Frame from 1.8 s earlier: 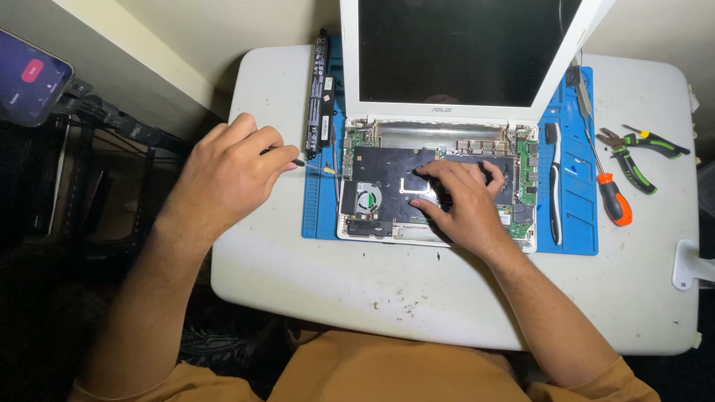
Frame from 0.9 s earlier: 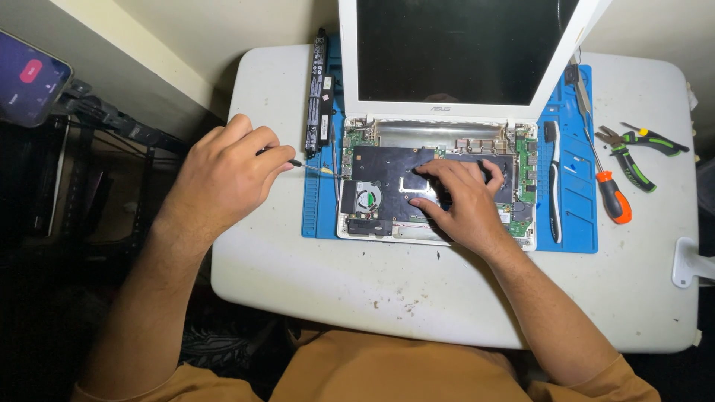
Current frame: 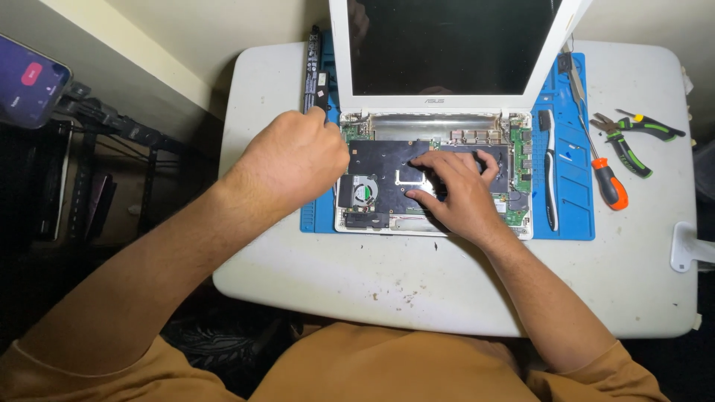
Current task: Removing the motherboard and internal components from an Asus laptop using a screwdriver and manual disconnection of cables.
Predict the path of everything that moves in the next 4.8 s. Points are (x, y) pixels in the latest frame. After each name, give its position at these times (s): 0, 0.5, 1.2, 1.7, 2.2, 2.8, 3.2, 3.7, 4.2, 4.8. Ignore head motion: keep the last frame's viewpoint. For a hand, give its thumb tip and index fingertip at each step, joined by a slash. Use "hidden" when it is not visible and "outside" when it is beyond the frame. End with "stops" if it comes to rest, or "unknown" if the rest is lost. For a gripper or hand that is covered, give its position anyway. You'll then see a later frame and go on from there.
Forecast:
left hand: (309, 144)/(310, 159) (310, 142)/(304, 155) (326, 140)/(329, 142) (322, 141)/(330, 137) (333, 143)/(336, 143) (325, 141)/(324, 148) (327, 141)/(325, 145) (322, 143)/(323, 146) (312, 143)/(317, 148) (324, 141)/(283, 148)
right hand: (411, 193)/(415, 163) (412, 194)/(414, 164) (410, 189)/(414, 163) (425, 171)/(429, 158) (423, 175)/(427, 160) stops

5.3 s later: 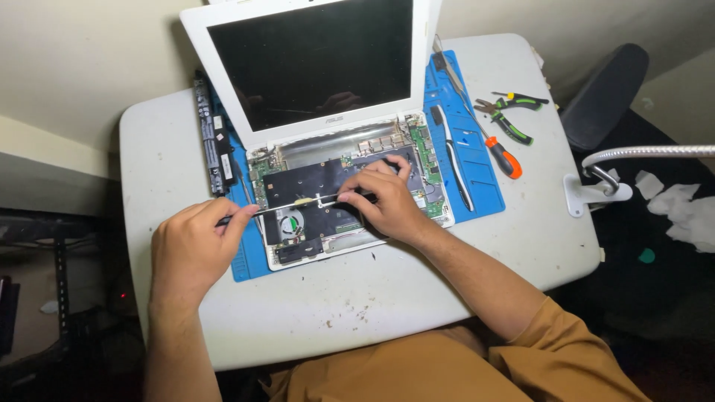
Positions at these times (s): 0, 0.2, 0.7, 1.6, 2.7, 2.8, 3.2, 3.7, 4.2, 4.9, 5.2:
thin black-handled precision screwdriver: (270, 209) (278, 207) (296, 216) (229, 209) (233, 219) (234, 219) (257, 207) hidden hidden hidden hidden
left hand: (256, 209)/(237, 228) (265, 210)/(253, 228) (293, 213)/(282, 227) (212, 219)/(198, 225) (220, 225)/(210, 220) (220, 226)/(211, 221) (231, 200)/(232, 225) (246, 196)/(249, 230) (233, 196)/(251, 217) (257, 190)/(251, 204) (268, 190)/(268, 189)
right hand: (338, 197)/(343, 194) (336, 194)/(341, 189) (332, 203)/(333, 197) (332, 203)/(331, 169) (331, 206)/(330, 174) (332, 206)/(330, 174) (309, 254)/(309, 203) (311, 247)/(316, 205) (313, 245)/(313, 203) (311, 242)/(310, 206) (311, 241)/(307, 209)

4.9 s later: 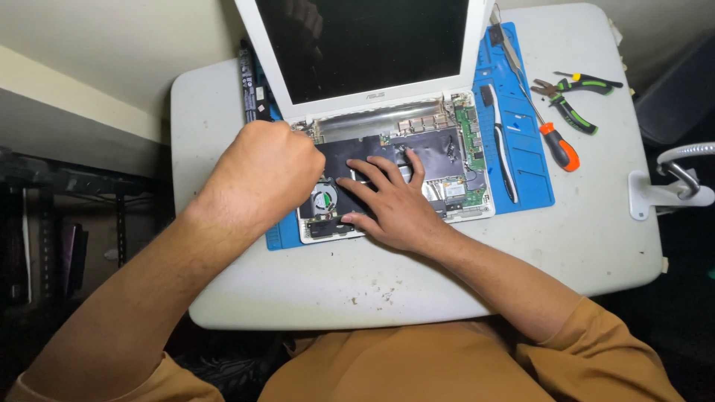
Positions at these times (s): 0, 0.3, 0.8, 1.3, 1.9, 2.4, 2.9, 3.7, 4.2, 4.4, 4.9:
thin black-handled precision screwdriver: hidden hidden hidden hidden hidden hidden (295, 171) (276, 182) (279, 182) (279, 182) (285, 179)
left hand: (293, 160)/(285, 173) (303, 161)/(303, 159) (302, 160)/(300, 162) (298, 162)/(293, 165) (296, 160)/(289, 166) (302, 162)/(303, 160) (271, 158)/(262, 162) (263, 180)/(253, 173) (266, 170)/(259, 175) (263, 170)/(259, 178) (270, 169)/(261, 172)
right hand: (342, 217)/(343, 181) (341, 216)/(340, 184) (342, 217)/(342, 184) (346, 211)/(347, 178) (346, 208)/(347, 176) (346, 208)/(347, 175) (345, 206)/(346, 175) (347, 200)/(348, 177) stops

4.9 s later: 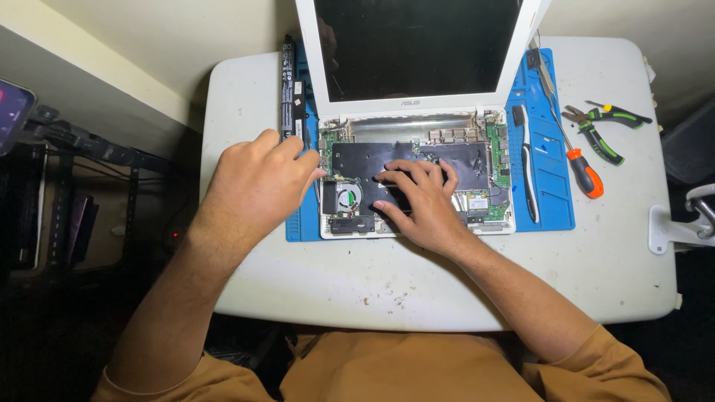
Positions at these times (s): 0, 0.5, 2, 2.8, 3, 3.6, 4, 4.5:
thin black-handled precision screwdriver: (325, 175) (326, 175) (330, 179) (336, 187) (292, 197) (292, 212) (292, 212) hidden
left hand: (313, 164)/(304, 166) (311, 164)/(300, 163) (318, 171)/(299, 176) (323, 183)/(307, 192) (283, 200)/(268, 197) (283, 207)/(275, 210) (282, 205)/(272, 213) (299, 207)/(298, 225)
right hand: (377, 203)/(379, 178) (377, 204)/(379, 179) (398, 180)/(395, 179) (388, 190)/(386, 170) (382, 193)/(382, 170) (372, 212)/(371, 197) stops

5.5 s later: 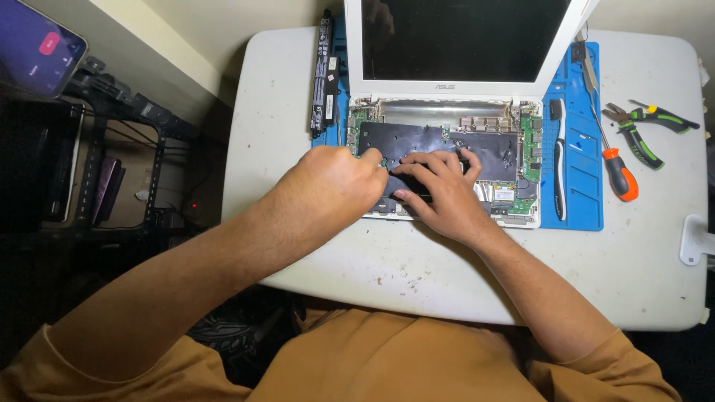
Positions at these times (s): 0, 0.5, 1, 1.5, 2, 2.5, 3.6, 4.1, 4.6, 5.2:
thin black-handled precision screwdriver: hidden hidden hidden hidden hidden hidden hidden hidden (319, 177) (355, 183)
left hand: (349, 175)/(350, 186) (348, 173)/(355, 177) (348, 175)/(355, 178) (346, 170)/(353, 175) (348, 170)/(350, 177) (343, 176)/(344, 185) (338, 171)/(339, 178) (328, 167)/(324, 183) (311, 170)/(292, 181) (348, 177)/(339, 186)
right hand: (397, 192)/(398, 173) (397, 191)/(399, 173) (398, 192)/(398, 172) (397, 192)/(398, 174) (397, 192)/(398, 174) (397, 192)/(398, 173) (396, 192)/(398, 173) (397, 191)/(397, 172) (397, 186)/(396, 171) (427, 159)/(421, 158)

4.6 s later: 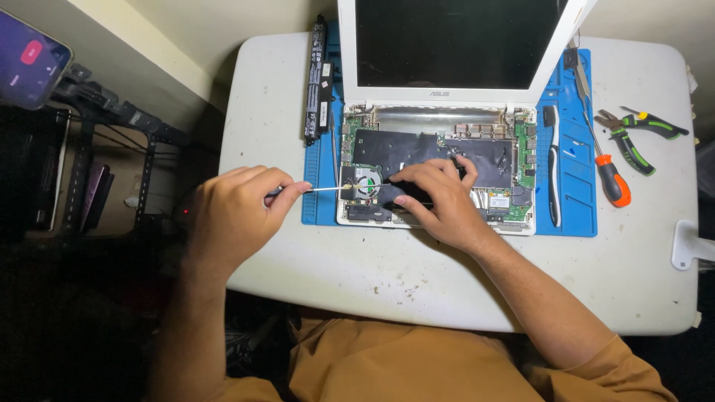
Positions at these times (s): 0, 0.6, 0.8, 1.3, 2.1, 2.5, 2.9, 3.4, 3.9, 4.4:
thin black-handled precision screwdriver: (315, 190) (352, 194) (369, 194) (373, 199) (309, 182) (314, 189) (313, 190) (312, 196) (311, 202) (310, 208)
small black rectangular fan vent cover: (347, 181) (347, 181) (347, 181) (347, 181) (347, 181) (347, 181) (347, 181) (350, 178) (344, 176) (295, 152)
left hand: (308, 184)/(288, 195) (344, 189)/(336, 198) (364, 192)/(355, 196) (372, 199)/(362, 203) (300, 207)/(303, 207) (311, 213)/(308, 210) (312, 210)/(305, 209) (360, 186)/(351, 157) (351, 184)/(340, 173) (317, 154)/(300, 133)
right hand: (393, 197)/(393, 181) (424, 170)/(418, 168) (406, 184)/(401, 176) (409, 192)/(403, 187) (404, 187)/(412, 152) (395, 193)/(398, 169) stops

